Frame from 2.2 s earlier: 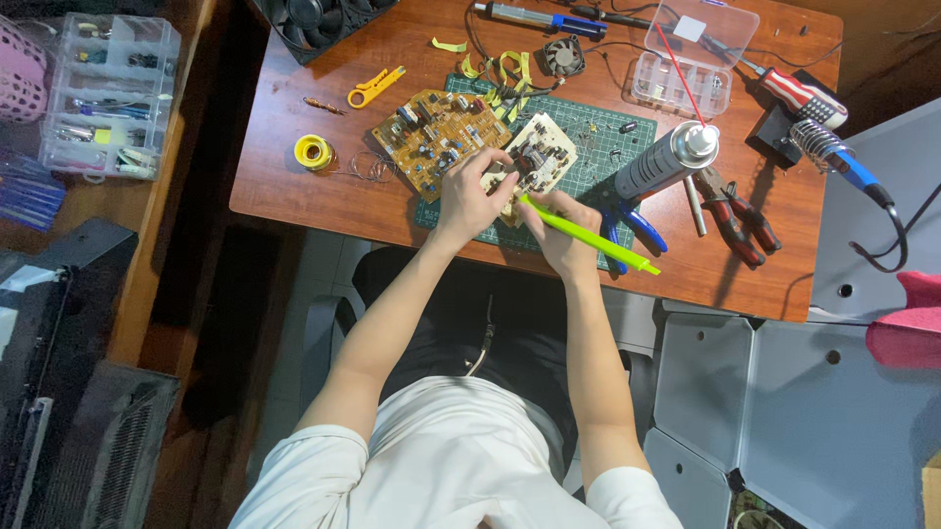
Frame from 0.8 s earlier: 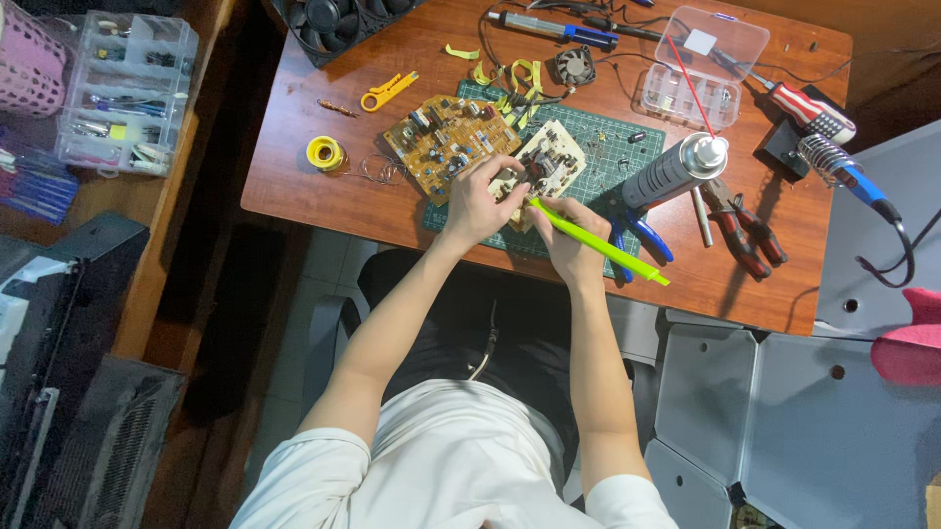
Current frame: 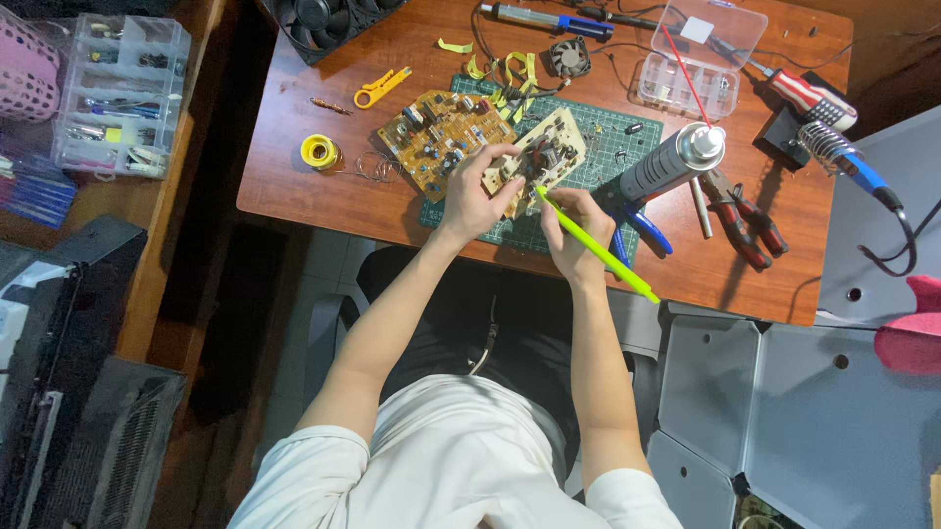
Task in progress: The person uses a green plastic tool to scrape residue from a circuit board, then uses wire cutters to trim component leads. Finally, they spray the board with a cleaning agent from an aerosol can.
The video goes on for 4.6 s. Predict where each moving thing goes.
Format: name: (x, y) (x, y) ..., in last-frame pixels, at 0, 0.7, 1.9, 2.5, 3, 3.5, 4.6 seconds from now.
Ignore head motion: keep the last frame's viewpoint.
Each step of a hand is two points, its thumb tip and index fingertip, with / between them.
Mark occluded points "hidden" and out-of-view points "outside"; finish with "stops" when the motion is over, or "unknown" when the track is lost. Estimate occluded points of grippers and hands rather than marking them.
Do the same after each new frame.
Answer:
green plastic scraper tool: (597, 247) (585, 253) (580, 261) (571, 258) (575, 259) (570, 258) (565, 253)
left hand: (521, 179)/(520, 152) (511, 164)/(519, 144) (500, 163)/(522, 159) stops
right hand: (547, 204)/(550, 191) (529, 212)/(527, 206) (523, 223)/(527, 224) (526, 214)/(526, 216) (524, 218)/(525, 219) (521, 215)/(524, 209) (521, 209)/(524, 210)

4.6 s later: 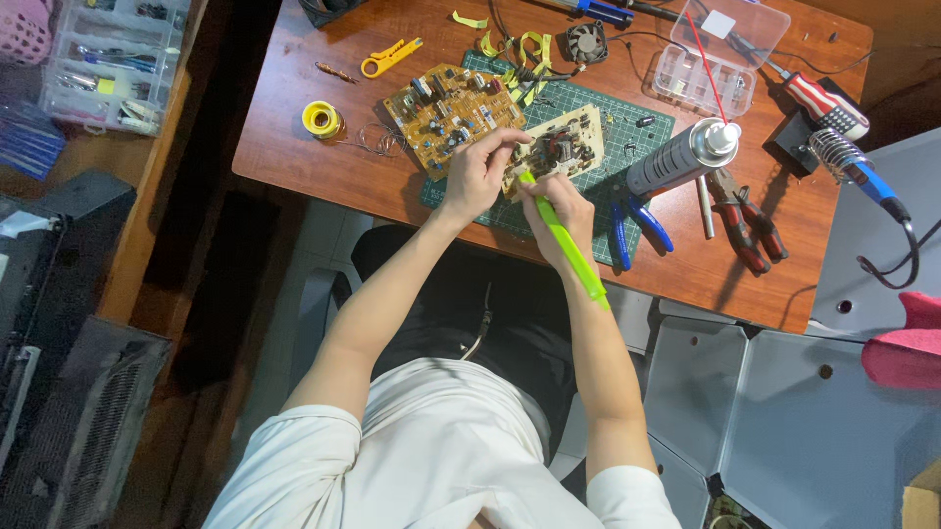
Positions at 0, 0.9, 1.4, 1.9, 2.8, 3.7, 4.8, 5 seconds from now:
cream circuit board: (553, 150) (555, 151) (550, 147) (548, 130) (552, 127) (565, 168) (507, 154) (508, 155)
green plastic scraper tool: (566, 242) (567, 248) (582, 243) (606, 262) (622, 244) (686, 275) (547, 192) (548, 191)
left hand: (507, 145)/(531, 143) (506, 143)/(531, 138) (506, 143)/(525, 138) (494, 129)/(508, 118) (499, 169)/(487, 142) (523, 215)/(526, 154) (524, 176)/(513, 148) (522, 174)/(512, 147)
right hand: (525, 194)/(528, 195) (527, 196)/(531, 201) (545, 184)/(544, 193) (585, 195)/(565, 185) (560, 201)/(555, 197) (616, 230)/(600, 220) (581, 174)/(559, 139) (579, 186)/(587, 151)

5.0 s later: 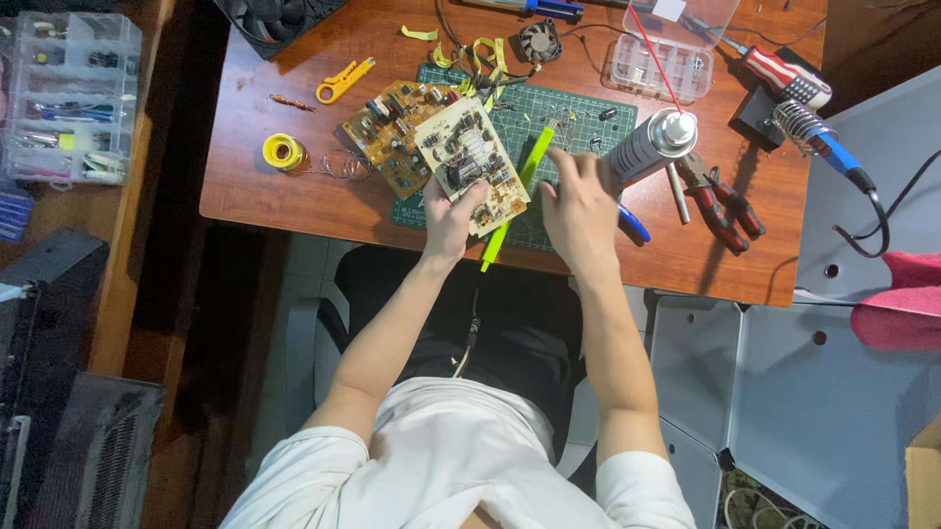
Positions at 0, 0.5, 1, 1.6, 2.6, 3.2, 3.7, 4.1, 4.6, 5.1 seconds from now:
cream circuit board: (472, 166) (472, 166) (465, 161) (460, 157) (465, 144) (468, 147) (471, 150) (462, 143) (455, 141) (452, 143)
blue-handled wire cutters: (623, 217) (602, 216) (601, 205) (550, 219) (528, 215) (533, 218) (539, 222) (527, 208) (519, 206) (513, 208)
left hand: (489, 184)/(476, 157) (485, 183)/(474, 157) (479, 179)/(472, 158) (481, 173)/(468, 153) (493, 159)/(481, 144) (492, 164)/(484, 146) (503, 170)/(495, 171) (488, 160)/(486, 159) (484, 149)/(479, 146) (483, 150)/(478, 158)
right hand: (546, 189)/(549, 154) (580, 225)/(605, 223) (603, 222)/(605, 230) (556, 193)/(554, 202) (538, 217)/(525, 220) (541, 212)/(529, 221) (545, 211)/(545, 234) (526, 206)/(527, 224) (514, 209)/(507, 219) (503, 216)/(512, 220)

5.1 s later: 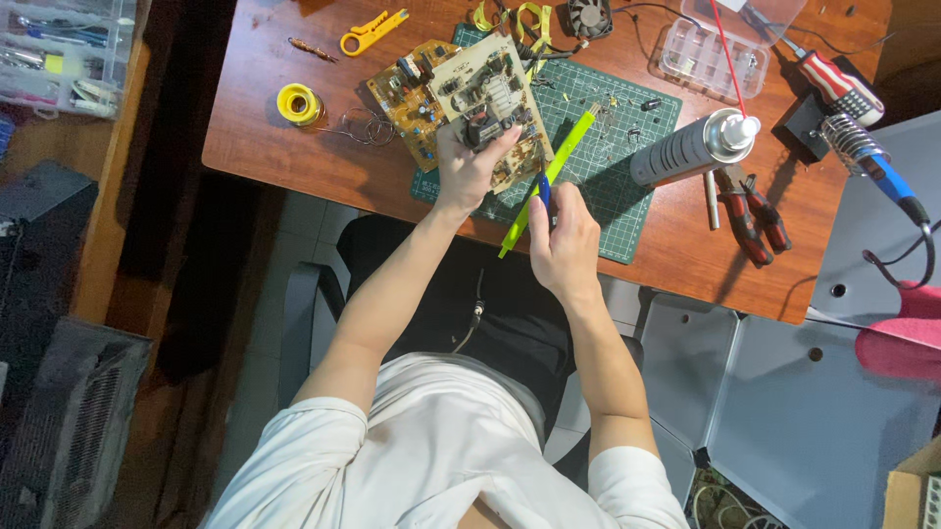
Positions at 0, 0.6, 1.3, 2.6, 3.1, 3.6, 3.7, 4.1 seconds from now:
blue-handled wire cutters: (543, 191) (549, 200) (553, 204) (549, 187) (560, 188) (555, 204) stops
left hand: (524, 125)/(517, 133) (516, 133)/(511, 137) (528, 135)/(520, 124) (538, 112)/(521, 102) (534, 115)/(528, 92) (539, 135)/(521, 148) (538, 137)/(528, 143) (535, 140)/(530, 133)
right hand: (535, 199)/(542, 204) (557, 205)/(542, 217) (564, 200)/(556, 223) (533, 198)/(548, 200) (563, 199)/(551, 200) (566, 207)/(555, 225) (564, 208)/(554, 226) (560, 215)/(545, 222)

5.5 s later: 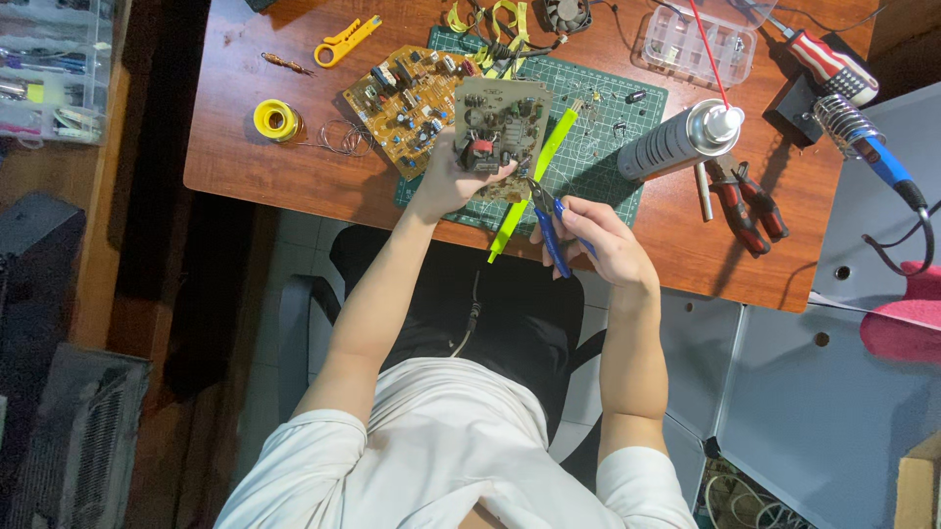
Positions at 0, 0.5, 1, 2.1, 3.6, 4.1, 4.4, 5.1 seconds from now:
cream circuit board: (498, 137) (484, 124) (484, 123) (492, 129) (487, 112) stops
blue-handled wire cutters: (551, 220) (536, 205) (535, 200) (545, 210) (546, 190) (546, 196) (547, 197) (578, 207)
left hand: (514, 167)/(508, 138) (517, 142)/(510, 127) (515, 138)/(508, 128) (526, 142)/(509, 160) (515, 120)/(479, 160) (511, 133)/(508, 128) (515, 135)/(502, 149) (497, 128)/(487, 108)
right hand: (563, 212)/(561, 239) (540, 208)/(527, 225) (544, 206)/(529, 221) (559, 206)/(548, 232) (537, 201)/(547, 199) (547, 208)/(531, 205) (554, 209)/(539, 211) (593, 207)/(575, 198)

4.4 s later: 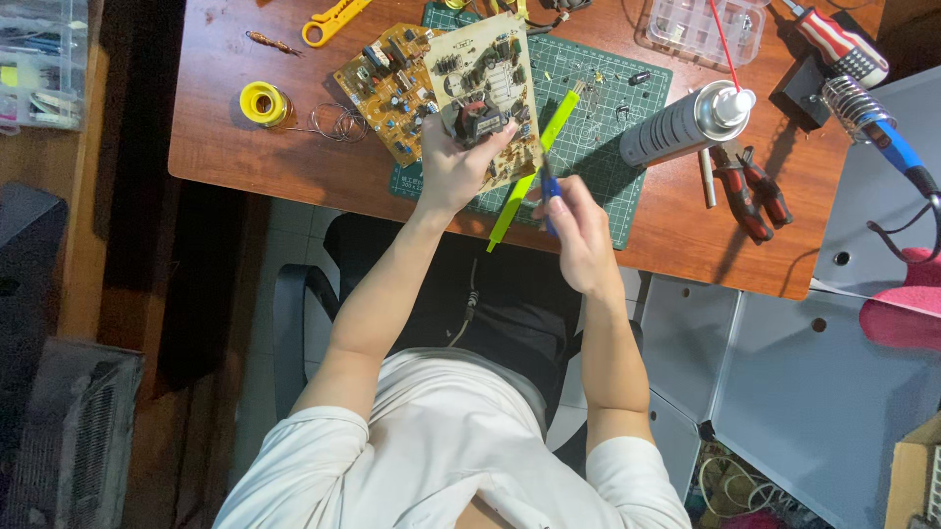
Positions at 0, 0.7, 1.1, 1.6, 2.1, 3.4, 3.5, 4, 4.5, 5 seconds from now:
blue-handled wire cutters: (548, 185) (581, 195) (599, 196) (570, 197) (551, 176) (545, 176) (542, 177) (544, 180) (527, 180) (527, 183)
left hand: (517, 120)/(503, 135) (497, 112)/(486, 92) (502, 118)/(491, 91) (509, 125)/(500, 108) (514, 138)/(505, 135) (517, 129)/(504, 144) (514, 131)/(499, 141) (507, 126)/(496, 124) (493, 114)/(486, 106) (497, 102)/(487, 92)
right hand: (557, 197)/(541, 199) (596, 194)/(578, 185) (609, 186)/(594, 193) (560, 214)/(564, 183) (559, 206)/(555, 181) (536, 192)/(551, 192) (534, 192)/(549, 199) (531, 188)/(529, 211) (541, 179)/(538, 210) (548, 182)/(536, 210)

